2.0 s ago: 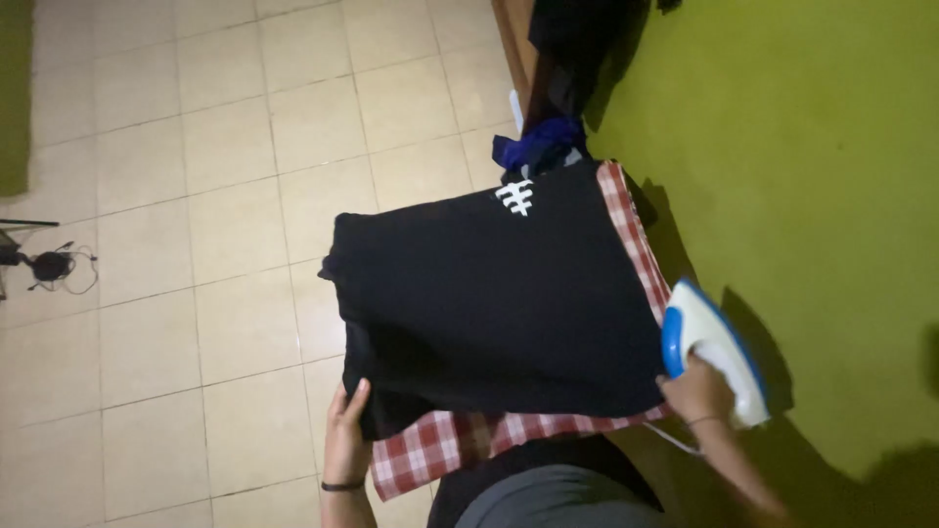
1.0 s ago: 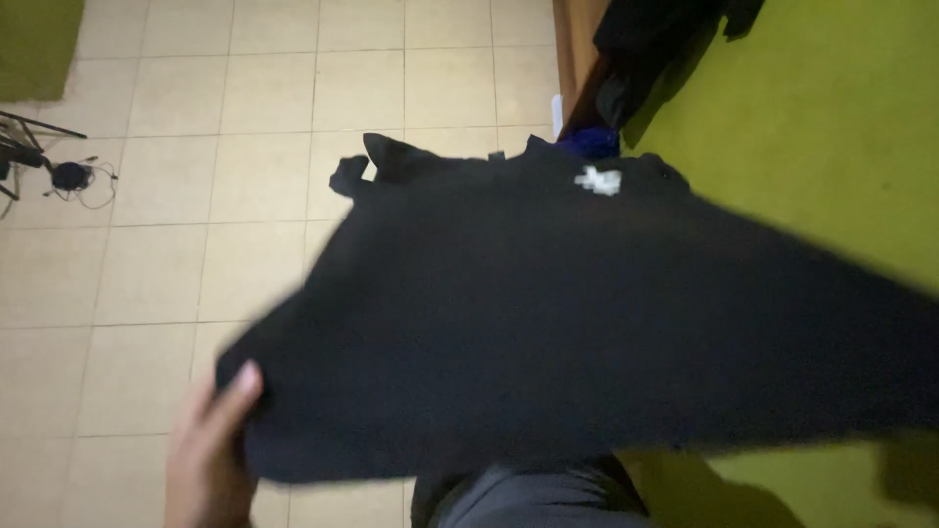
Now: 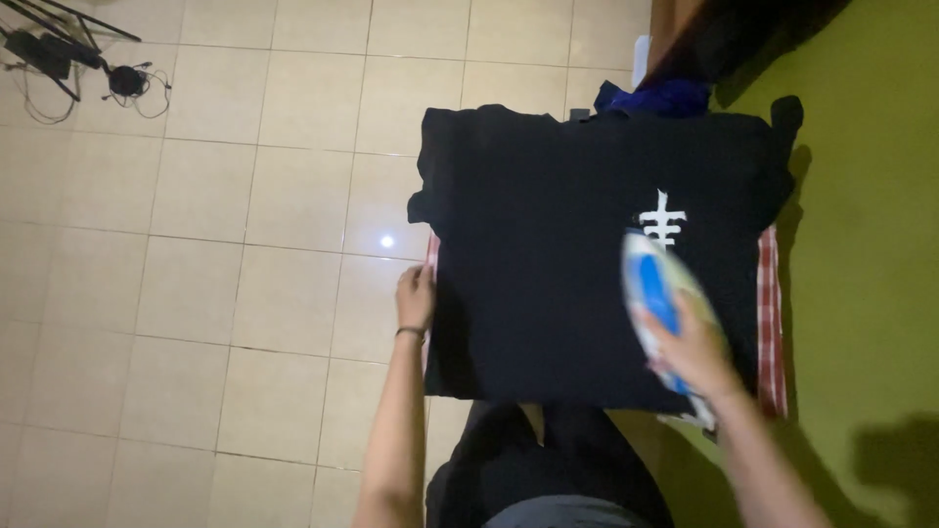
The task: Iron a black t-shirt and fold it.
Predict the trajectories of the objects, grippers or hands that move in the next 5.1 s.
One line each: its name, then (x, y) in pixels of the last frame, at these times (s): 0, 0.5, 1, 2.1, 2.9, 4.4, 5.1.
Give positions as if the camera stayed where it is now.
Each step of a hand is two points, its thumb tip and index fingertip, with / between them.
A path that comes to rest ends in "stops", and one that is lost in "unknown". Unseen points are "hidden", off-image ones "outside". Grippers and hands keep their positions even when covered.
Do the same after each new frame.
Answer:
black t-shirt: (599, 261) (604, 259) (607, 266) (601, 254) (590, 259) (582, 260) (581, 250)
blue and white iron: (668, 315) (522, 210) (499, 260) (507, 241) (553, 306) (678, 304) (714, 309)
left hand: (428, 268)/(430, 271) (436, 256)/(437, 268) (442, 250)/(438, 259) (433, 251)/(432, 257) (430, 250)/(427, 256) stops
right hand: (642, 310)/(668, 287) (517, 193)/(546, 183) (488, 246)/(512, 236) (503, 225)/(529, 209) (549, 307)/(574, 291) (685, 290)/(701, 296) (719, 294)/(739, 298)

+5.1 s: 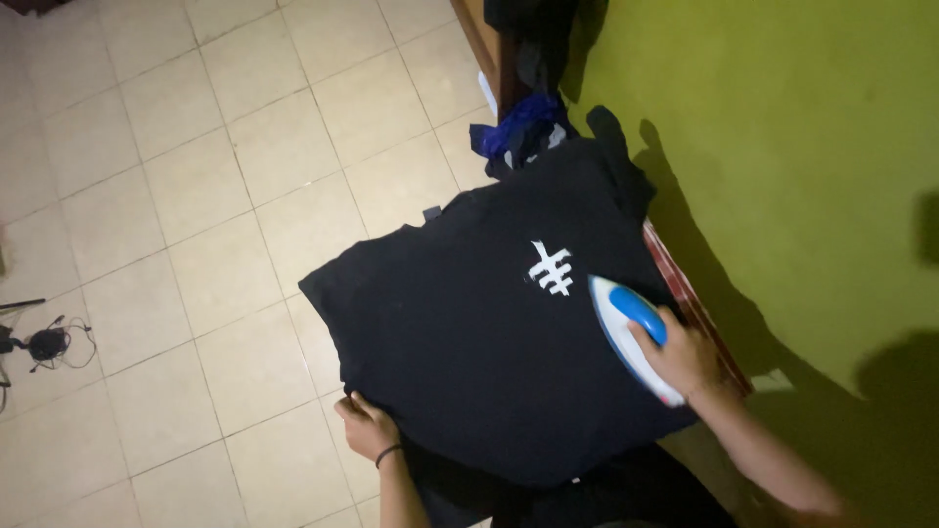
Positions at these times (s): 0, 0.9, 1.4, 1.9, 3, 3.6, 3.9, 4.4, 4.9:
black t-shirt: (499, 323) (500, 320) (499, 325) (503, 327) (513, 357) (511, 355) (508, 358) (507, 351) (497, 348)
blue and white iron: (635, 336) (613, 281) (675, 308) (803, 345) (767, 338) (589, 244) (563, 272) (539, 262) (558, 256)
left hand: (355, 394)/(353, 401) (351, 394)/(348, 401) (353, 397)/(349, 405) (416, 455)/(396, 462) (418, 426)/(401, 420) (493, 256)/(485, 265) (489, 253)/(483, 263) (491, 256)/(486, 264) (482, 252)/(477, 259)
right hand: (631, 324)/(654, 312) (609, 266)/(629, 265) (677, 280)/(691, 290) (750, 358)/(756, 351) (731, 343)/(773, 334) (581, 227)/(601, 231) (547, 264)/(568, 251) (525, 253)/(547, 243) (549, 243)/(571, 239)

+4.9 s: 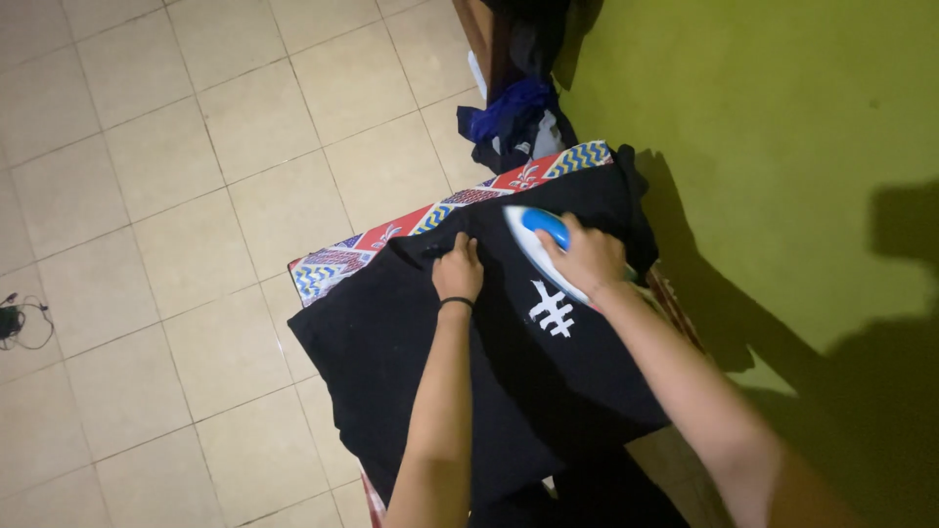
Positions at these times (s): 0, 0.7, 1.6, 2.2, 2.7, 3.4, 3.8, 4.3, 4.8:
black t-shirt: (487, 340) (489, 337) (536, 341) (508, 353) (505, 355) (507, 354) (488, 362) (525, 339) (521, 339)
blue and white iron: (552, 248) (572, 229) (467, 372) (402, 327) (361, 345) (436, 332) (398, 297) (419, 315) (399, 358)
left hand: (472, 241)/(468, 249) (471, 241)/(465, 249) (336, 322)/(324, 317) (321, 321)/(315, 322) (320, 319)/(318, 322) (316, 324)/(314, 325) (325, 343)/(307, 337) (378, 401)/(384, 411) (355, 417)/(358, 422)
right hand: (542, 234)/(566, 229) (564, 200)/(594, 207) (453, 375)/(474, 342) (384, 321)/(417, 306) (339, 346)/(366, 315) (412, 315)/(441, 298) (377, 303)/(394, 272) (402, 326)/(416, 295) (372, 350)/(396, 329)

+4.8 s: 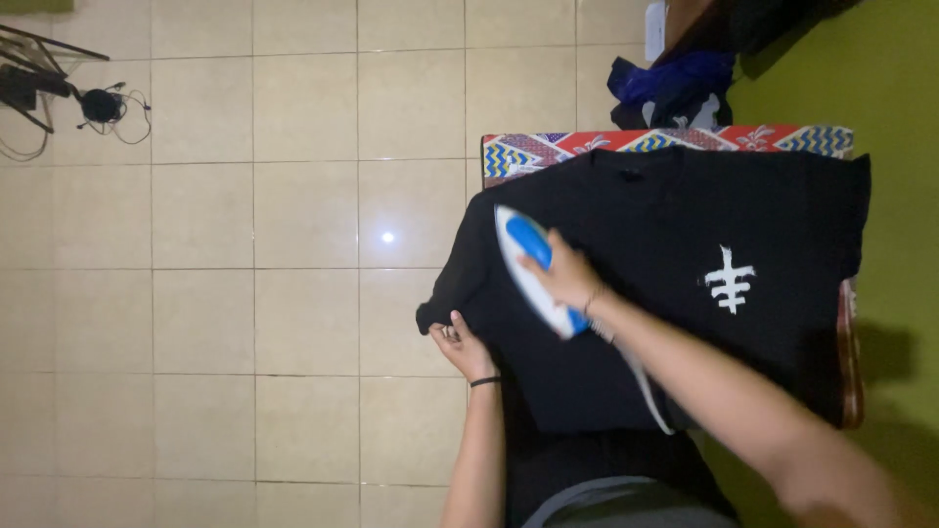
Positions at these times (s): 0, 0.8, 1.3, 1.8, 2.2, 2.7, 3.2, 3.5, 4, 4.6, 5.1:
black t-shirt: (668, 293) (679, 306) (657, 293) (658, 298) (673, 285) (685, 278) (686, 291) (701, 289) (718, 296) (730, 294) (730, 294)
blue and white iron: (538, 267) (586, 330) (637, 322) (679, 218) (638, 270) (640, 344) (705, 216) (740, 376) (783, 253) (832, 379) (894, 500)
left hand: (453, 314)/(451, 321) (475, 300)/(450, 292) (565, 287)/(556, 253) (566, 288)/(556, 255) (566, 287)/(556, 253) (566, 287)/(555, 254) (564, 288)/(554, 255) (562, 291)/(553, 259) (562, 292)/(552, 260) (571, 291)/(566, 254) (806, 360)/(807, 336)
right hand: (518, 248)/(542, 239) (573, 333)/(595, 307) (633, 302)/(656, 299) (681, 189)/(705, 193) (637, 252)/(660, 257) (634, 327)/(659, 312) (708, 199)/(732, 192) (738, 361)/(752, 360) (796, 230)/(817, 232) (840, 359)/(854, 379) (919, 487)/(915, 510)

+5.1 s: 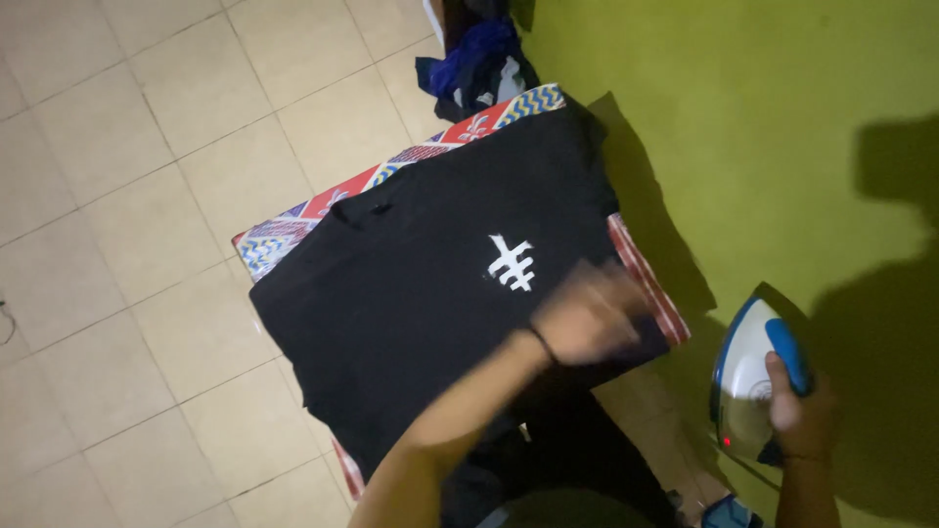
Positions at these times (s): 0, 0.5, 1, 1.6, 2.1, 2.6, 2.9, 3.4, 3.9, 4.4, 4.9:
black t-shirt: (448, 293) (458, 302) (474, 288) (471, 302) (481, 357) (475, 377) (467, 366) (468, 363) (466, 362) (475, 356) (469, 316)
blue and white iron: (759, 374) (738, 353) (735, 344) (725, 352) (716, 328) (489, 307) (520, 248) (497, 248) (502, 278) (521, 204) (509, 209)
red and white plaid cloth: (648, 279) (648, 279) (648, 279) (648, 279) (648, 279) (648, 279) (648, 279) (648, 279) (648, 279) (427, 269) (415, 223)
left hand: (602, 296)/(602, 272) (564, 253)/(556, 230) (431, 180)/(413, 164) (426, 174)/(421, 175) (427, 390)/(427, 392) (419, 390)/(408, 398) (415, 391)/(407, 402) (417, 389)/(410, 401) (415, 388)/(408, 401) (477, 296)/(431, 257) (467, 243)/(420, 197)
right hand: (768, 356)/(781, 374) (745, 337)/(760, 359) (739, 333)/(754, 352) (728, 343)/(746, 360) (711, 319)/(735, 331) (473, 342)/(475, 298) (497, 259)/(519, 231) (471, 262)/(492, 235) (482, 290)/(493, 253) (495, 197)/(529, 183) (489, 211)/(520, 186)

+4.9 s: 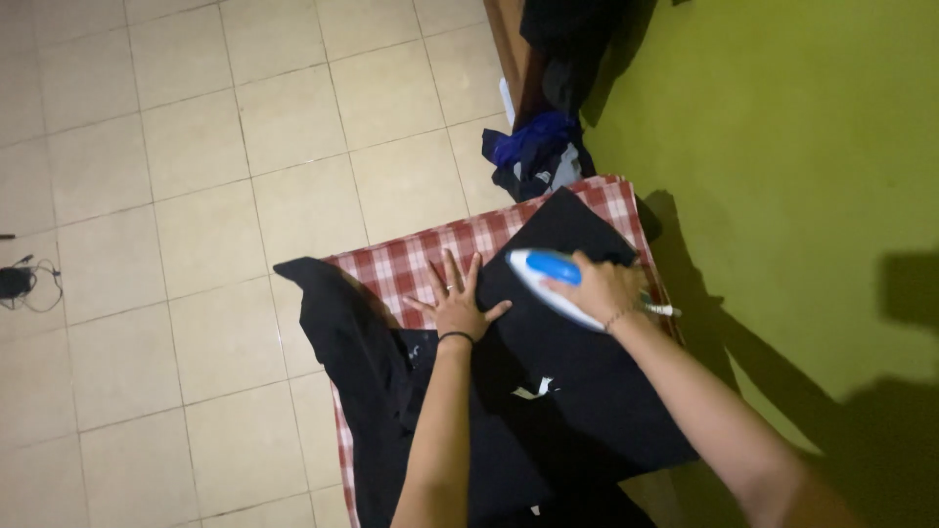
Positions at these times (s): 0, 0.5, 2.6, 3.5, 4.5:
black t-shirt: (506, 381) (501, 386) (517, 377) (520, 398) (477, 410)
blue and white iron: (562, 285) (538, 286) (580, 243) (819, 264) (560, 223)
red and white plaid cloth: (469, 279) (465, 276) (485, 309) stops
left hand: (513, 308)/(477, 255) (481, 288)/(469, 281) unknown
right hand: (544, 282)/(575, 265) (509, 291)/(529, 266) (561, 254)/(593, 230) (827, 304)/(849, 272) (566, 269)/(568, 239)

